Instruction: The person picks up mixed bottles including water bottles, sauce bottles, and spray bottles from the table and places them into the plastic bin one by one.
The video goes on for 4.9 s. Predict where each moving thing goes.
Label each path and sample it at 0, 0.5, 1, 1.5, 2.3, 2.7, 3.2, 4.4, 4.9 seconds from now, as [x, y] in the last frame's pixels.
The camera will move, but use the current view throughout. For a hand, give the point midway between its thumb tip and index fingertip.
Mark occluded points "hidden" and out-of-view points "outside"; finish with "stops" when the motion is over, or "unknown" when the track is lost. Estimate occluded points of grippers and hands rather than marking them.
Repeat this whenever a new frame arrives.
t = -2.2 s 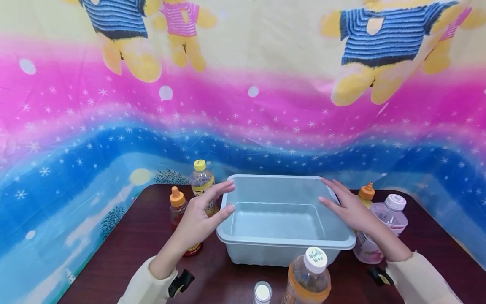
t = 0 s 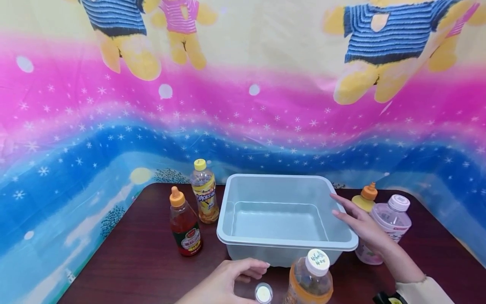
small white spray bottle with clear cap: [264, 297] [264, 297] [263, 297] [261, 295] [256, 288] [254, 282] [251, 271] [247, 241] [244, 227]
left hand: [268, 284] [269, 289] [269, 294] [267, 288] [261, 278] [258, 269] [254, 258] [247, 225] [244, 211]

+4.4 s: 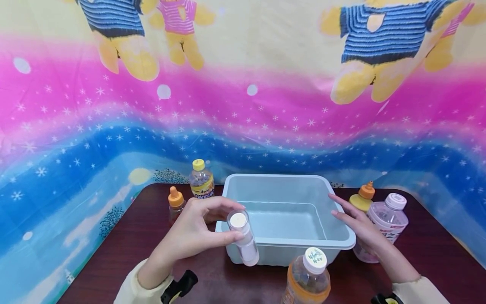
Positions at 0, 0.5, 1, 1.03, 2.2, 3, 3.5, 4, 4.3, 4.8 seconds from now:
small white spray bottle with clear cap: [245, 239] [242, 226] [240, 214] [240, 213] [242, 208] [244, 214] [244, 217] [243, 218] stops
left hand: [245, 224] [241, 210] [240, 198] [240, 197] [242, 194] [246, 200] [247, 203] [246, 206] [247, 207] [248, 211]

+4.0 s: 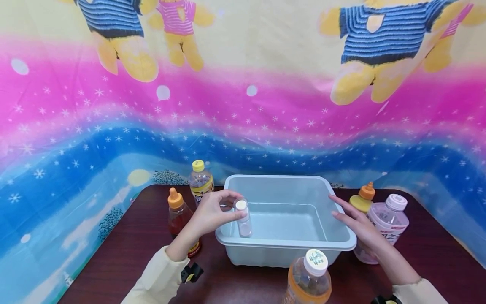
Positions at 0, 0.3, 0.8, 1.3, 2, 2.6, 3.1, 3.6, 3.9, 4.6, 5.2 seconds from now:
small white spray bottle with clear cap: [243, 220] [243, 220] [244, 222] [245, 223] [246, 226] stops
left hand: [246, 207] [247, 209] [248, 212] [250, 214] [252, 219] [252, 221] [253, 226] stops

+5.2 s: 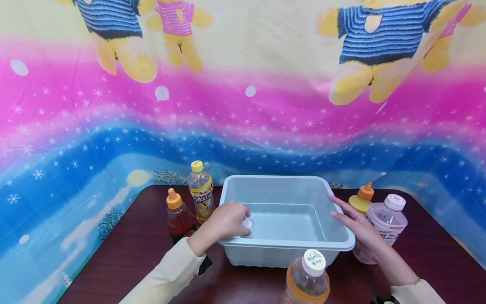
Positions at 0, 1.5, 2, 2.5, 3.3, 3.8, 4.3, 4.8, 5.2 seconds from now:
left hand: [252, 226] [261, 215] [273, 222] [285, 231] [298, 243] [307, 250] [315, 259] [319, 264] [318, 266]

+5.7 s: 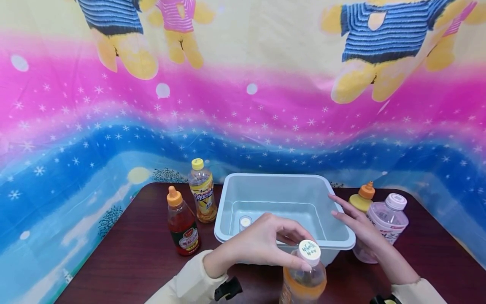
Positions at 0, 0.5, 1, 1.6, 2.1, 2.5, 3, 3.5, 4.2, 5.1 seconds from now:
clear drink bottle with orange label and white cap: [304, 282] [299, 277] [294, 272] [287, 266] [283, 260] [278, 253] [271, 242] [264, 233] [256, 221] [248, 200]
left hand: [314, 257] [307, 248] [299, 240] [289, 229] [280, 218] [268, 208] [255, 197] [245, 188] [228, 174] [215, 159]

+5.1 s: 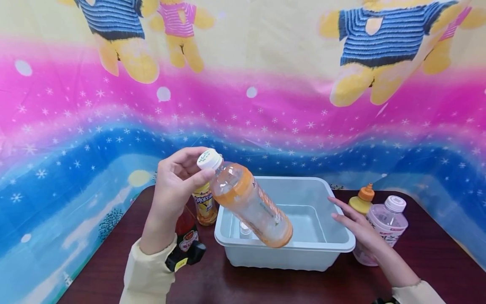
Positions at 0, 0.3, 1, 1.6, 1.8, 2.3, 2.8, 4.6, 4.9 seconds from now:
clear drink bottle with orange label and white cap: [248, 202] [248, 196] [249, 189] [249, 188] [250, 187] [249, 186] [248, 185] [247, 192] [246, 193]
left hand: [215, 161] [215, 158] [219, 157] [225, 157] [227, 157] [232, 158] [235, 158] [243, 164] [244, 166]

